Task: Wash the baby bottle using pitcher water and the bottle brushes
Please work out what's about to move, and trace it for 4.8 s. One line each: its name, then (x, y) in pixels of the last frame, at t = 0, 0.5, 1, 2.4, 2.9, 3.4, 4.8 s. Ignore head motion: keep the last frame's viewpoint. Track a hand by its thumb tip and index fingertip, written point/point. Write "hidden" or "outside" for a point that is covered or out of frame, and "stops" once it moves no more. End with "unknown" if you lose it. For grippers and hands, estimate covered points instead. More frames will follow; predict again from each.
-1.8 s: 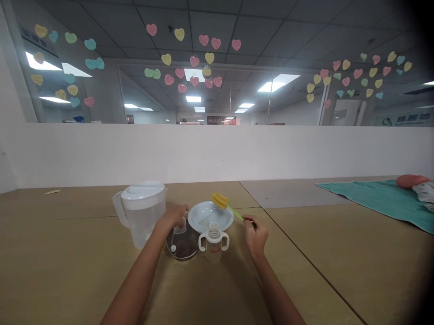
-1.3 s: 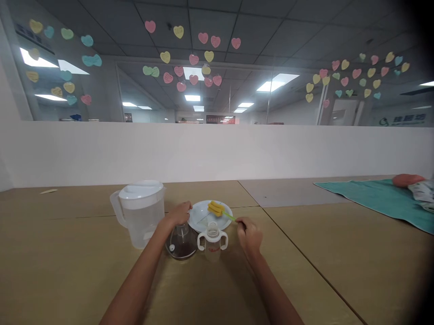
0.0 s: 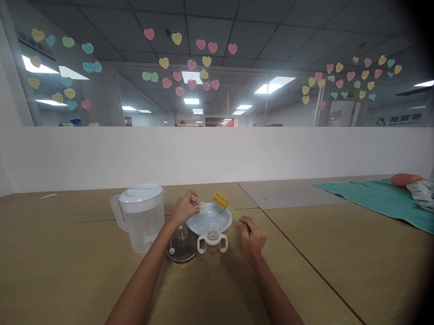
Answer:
clear silicone nipple: (202, 208) (200, 203) (199, 203) hidden (180, 245) stops
white screw collar ring: hidden hidden hidden hidden (209, 207) (182, 245) (187, 250)
left hand: (198, 209)/(197, 197) (197, 204)/(198, 196) (197, 203)/(197, 196) (213, 227)/(215, 226) (210, 206)/(212, 208) (183, 248)/(182, 243) (181, 250)/(186, 244)

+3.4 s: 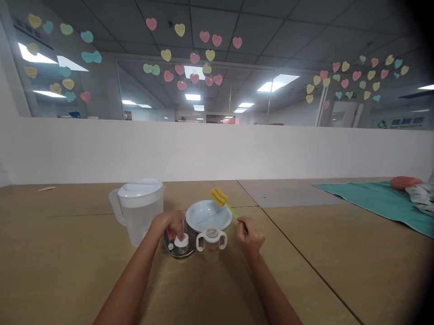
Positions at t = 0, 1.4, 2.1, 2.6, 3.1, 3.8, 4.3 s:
yellow sponge brush with green handle: (230, 209) (228, 209) (228, 210) (228, 209) (228, 209) (240, 205) (224, 207)
baby bottle with white handles: (212, 245) (212, 245) (212, 245) (212, 245) (212, 245) (209, 220) (203, 204)
left hand: (181, 243)/(181, 238) (179, 246)/(184, 240) (179, 243)/(181, 238) (181, 245)/(183, 238) (182, 235)/(188, 226) (212, 224)/(213, 207) (202, 210)/(202, 193)
right hand: (244, 222)/(238, 220) (242, 223)/(236, 221) (242, 222)/(236, 221) (242, 222)/(236, 221) (242, 223)/(237, 221) (249, 213)/(250, 212) (240, 213)/(240, 213)

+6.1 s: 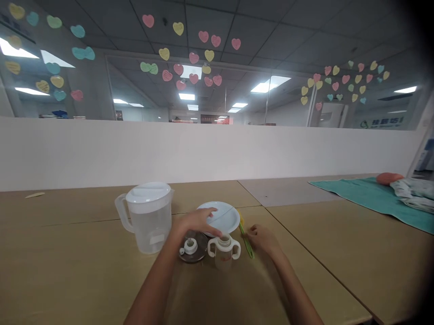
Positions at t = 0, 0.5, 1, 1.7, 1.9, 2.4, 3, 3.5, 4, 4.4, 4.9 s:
bottle straw with disc and white weight: (182, 250) (182, 250) (182, 241) (219, 202) (219, 201) (220, 200) (219, 200) (220, 201) (222, 209) (224, 202) (225, 204)
thin wire straw brush: (224, 217) (211, 220) (228, 184) (251, 175) (250, 175) (245, 178) (243, 179) (240, 180) (228, 183) (230, 182) (236, 186)
right hand: (246, 232)/(250, 232) (217, 218)/(215, 217) (229, 194)/(226, 190) (233, 183)/(229, 184) (231, 184)/(227, 184) (232, 185)/(228, 185) (232, 185)/(227, 186) (229, 185)/(226, 186) (223, 191)/(219, 191) (225, 185)/(223, 192) (234, 184)/(230, 187)

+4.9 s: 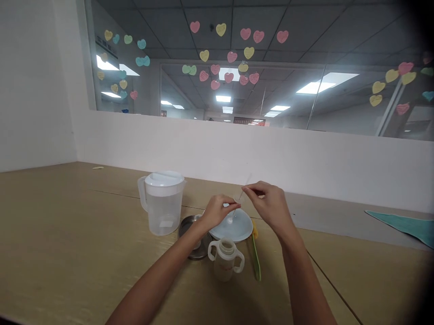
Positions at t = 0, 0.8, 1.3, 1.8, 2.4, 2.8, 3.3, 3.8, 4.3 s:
clear silicone nipple: (194, 238) (194, 238) (194, 238) (194, 238) (194, 238) (194, 238) (194, 238) (194, 238) (200, 223)
white screw collar ring: (197, 245) (197, 245) (197, 245) (197, 245) (197, 245) (197, 245) (197, 245) (197, 245) (200, 228)
bottle straw with disc and white weight: (233, 207) (235, 208) (238, 201) (229, 218) (227, 222) (232, 203) (236, 217) (233, 223) (226, 251)
thin wire straw brush: (244, 188) (239, 199) (253, 192) (292, 189) (219, 226) stops
left hand: (241, 206)/(240, 210) (237, 209)/(236, 214) (240, 205)/(240, 205) (227, 216)/(227, 220) (231, 220)/(230, 224) (235, 204)/(238, 204) (236, 221)/(239, 223) (197, 237)/(195, 234) (200, 223)/(205, 220)
right hand: (246, 186)/(243, 190) (249, 187)/(246, 186) (267, 182)/(258, 174) (315, 180)/(317, 175) (252, 207)/(247, 204) (246, 194)/(244, 201) (232, 214)/(232, 206) (231, 213)/(236, 212) (224, 244)/(231, 231)

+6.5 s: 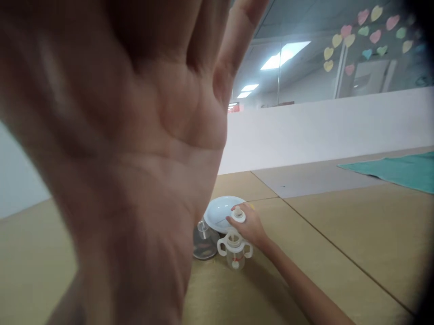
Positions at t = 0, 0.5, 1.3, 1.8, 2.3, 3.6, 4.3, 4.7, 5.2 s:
clear silicone nipple: (238, 210) (235, 218) (235, 223) (235, 226) (234, 230) (236, 231) (231, 230) (233, 229) (235, 227)
white screw collar ring: (238, 216) (236, 225) (235, 229) (235, 233) (234, 236) (236, 239) (231, 237) (233, 236) (236, 234)
right hand: (233, 216)/(234, 210) (228, 228)/(229, 217) (232, 232)/(228, 227) unknown

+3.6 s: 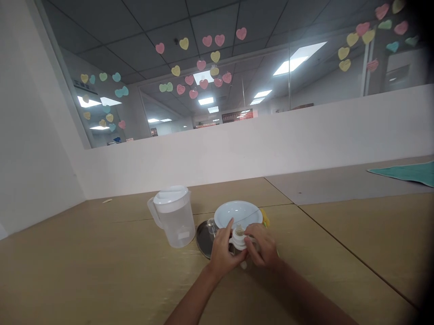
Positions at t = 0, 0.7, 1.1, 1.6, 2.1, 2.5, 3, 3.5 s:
clear bottle cap: (212, 227) (212, 227) (212, 227) (209, 227) (208, 228) (232, 231) stops
left hand: (246, 250)/(235, 223) (244, 251)/(229, 222) (244, 252)/(231, 223) (221, 232)/(214, 214) (212, 228)/(208, 223) (238, 238)/(232, 224) (236, 236)/(232, 219) (235, 240)/(224, 221)
right hand: (249, 240)/(244, 236) (240, 238)/(235, 227) (235, 237)/(239, 232) (235, 237)/(241, 228) (235, 241)/(240, 215) (234, 243)/(240, 215) (239, 240)/(242, 217) (240, 239)/(239, 220)

